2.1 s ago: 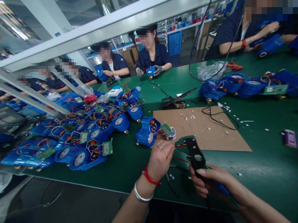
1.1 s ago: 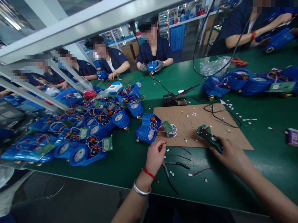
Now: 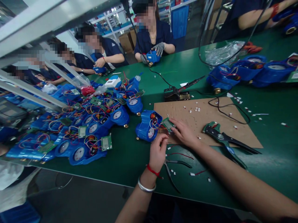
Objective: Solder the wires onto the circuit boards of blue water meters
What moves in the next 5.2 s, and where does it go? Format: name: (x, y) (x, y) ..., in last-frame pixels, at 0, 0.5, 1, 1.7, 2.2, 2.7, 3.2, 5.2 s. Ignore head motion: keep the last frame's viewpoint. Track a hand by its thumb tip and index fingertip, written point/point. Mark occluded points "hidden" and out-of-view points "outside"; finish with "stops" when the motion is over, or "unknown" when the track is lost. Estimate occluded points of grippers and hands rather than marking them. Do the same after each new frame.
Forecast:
black soldering iron: (189, 85) (189, 85) (189, 85) (189, 85) (186, 86) (208, 89) (204, 131) hidden
thin red and black wire pair: (163, 134) (164, 131) (163, 125) (162, 125) stops
left hand: (166, 139)/(169, 138) (169, 137)/(171, 135) (167, 132)/(169, 132) stops

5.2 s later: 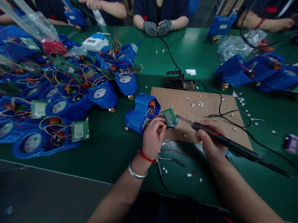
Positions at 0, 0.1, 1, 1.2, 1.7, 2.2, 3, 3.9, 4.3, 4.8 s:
black soldering iron: hidden (219, 141) (224, 142) (262, 151) (253, 150) (251, 150) (251, 149) (234, 148) (226, 141) (222, 139)
thin red and black wire pair: (159, 118) (160, 118) (165, 125) (170, 124) (164, 123) (165, 124) (163, 123) (161, 119) stops
left hand: (165, 127)/(167, 128) (165, 127)/(167, 128) (174, 141)/(172, 135) (170, 137)/(178, 133) (165, 130)/(165, 130) (170, 132)/(168, 131) (168, 131)/(167, 130) (166, 128)/(169, 128) stops

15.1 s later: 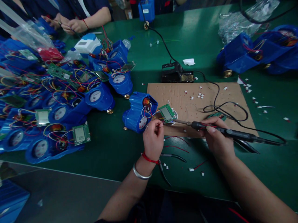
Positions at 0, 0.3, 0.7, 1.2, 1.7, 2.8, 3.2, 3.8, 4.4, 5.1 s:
black soldering iron: (223, 131) (222, 135) (218, 140) (215, 145) (219, 144) (252, 133) (246, 131) (243, 131) (242, 131) (248, 133)
thin red and black wire pair: (156, 118) (156, 118) (156, 118) (156, 118) (156, 118) (156, 121) (159, 124) (159, 120) stops
left hand: (162, 124)/(163, 124) (163, 124)/(164, 124) (162, 124)/(164, 124) (163, 125)/(164, 124) (162, 125)/(164, 124) (157, 129)/(157, 125) (162, 133)/(165, 128) (164, 129)/(164, 124) (164, 127)/(164, 127) (164, 126)/(165, 126)
right hand: (207, 128)/(203, 125) (204, 130)/(200, 126) (197, 136)/(197, 130) (195, 141)/(194, 133) (199, 141)/(199, 132) (229, 121)/(231, 116) (222, 121)/(223, 118) (221, 122)/(222, 117) (221, 122)/(222, 118) (228, 124)/(229, 119)

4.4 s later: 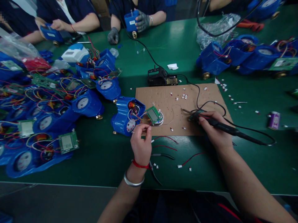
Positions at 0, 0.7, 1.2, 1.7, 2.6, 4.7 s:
black soldering iron: (217, 125) (220, 127) (200, 130) (197, 133) (196, 132) (198, 62)
left hand: (150, 128)/(150, 128) (150, 127)/(150, 127) (150, 125)/(152, 126) (150, 125)/(152, 125) (150, 126)/(151, 125) (142, 130)/(147, 126)
right hand: (201, 119)/(201, 115) (204, 120)/(205, 115) (186, 126)/(185, 121) (183, 129)/(182, 125) (180, 130)/(180, 127) (184, 61)/(183, 67)

